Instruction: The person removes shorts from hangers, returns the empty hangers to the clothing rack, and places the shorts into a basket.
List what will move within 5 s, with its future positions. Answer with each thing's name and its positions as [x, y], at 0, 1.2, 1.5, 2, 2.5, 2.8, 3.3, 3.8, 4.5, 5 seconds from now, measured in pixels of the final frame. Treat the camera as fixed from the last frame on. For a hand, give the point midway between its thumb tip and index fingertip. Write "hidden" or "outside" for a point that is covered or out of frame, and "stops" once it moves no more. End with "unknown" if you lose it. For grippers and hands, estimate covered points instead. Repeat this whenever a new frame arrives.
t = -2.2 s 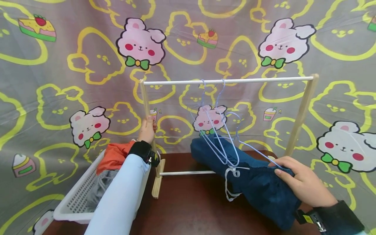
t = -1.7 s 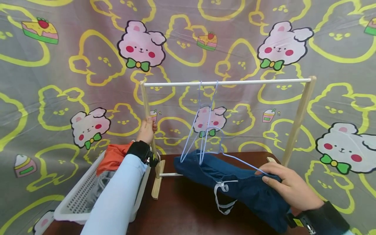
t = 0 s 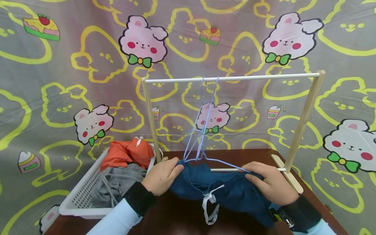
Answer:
dark blue drawstring shorts: [220, 189] [216, 193] [217, 194] [216, 194] [213, 205] [212, 207] [212, 208] [210, 207] [208, 208] [206, 208]
light blue wire hanger: [204, 167] [195, 163] [195, 163] [195, 161] [198, 168] [199, 171] [199, 172] [210, 168] [230, 161] [254, 142]
left hand: [180, 169] [175, 165] [175, 164] [174, 163] [177, 166] [180, 169] [180, 170] [177, 169] [172, 169] [173, 173]
right hand: [243, 173] [249, 173] [250, 172] [250, 174] [248, 176] [249, 175] [253, 176] [263, 174] [287, 167] [303, 160]

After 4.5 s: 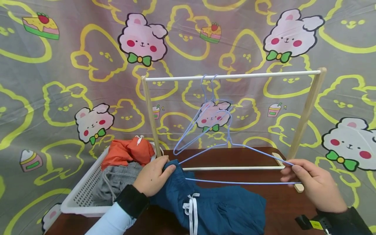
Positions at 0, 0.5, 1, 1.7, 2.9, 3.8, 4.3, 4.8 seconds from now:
light blue wire hanger: [230, 160] [254, 141] [283, 126] [282, 116] [269, 120] [266, 119] [257, 117] [257, 117]
left hand: [172, 167] [173, 172] [172, 171] [164, 170] [123, 171] [87, 183] stops
right hand: [288, 166] [304, 158] [320, 147] [306, 138] [291, 152] [281, 157] [252, 166] [214, 184]

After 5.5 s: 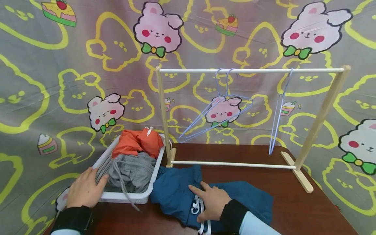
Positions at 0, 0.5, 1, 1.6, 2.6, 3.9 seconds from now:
dark blue drawstring shorts: [210, 201] [206, 198] [193, 193] [170, 182] [123, 145] [124, 157]
right hand: [192, 204] [196, 198] [199, 185] [179, 151] [135, 123] [143, 150]

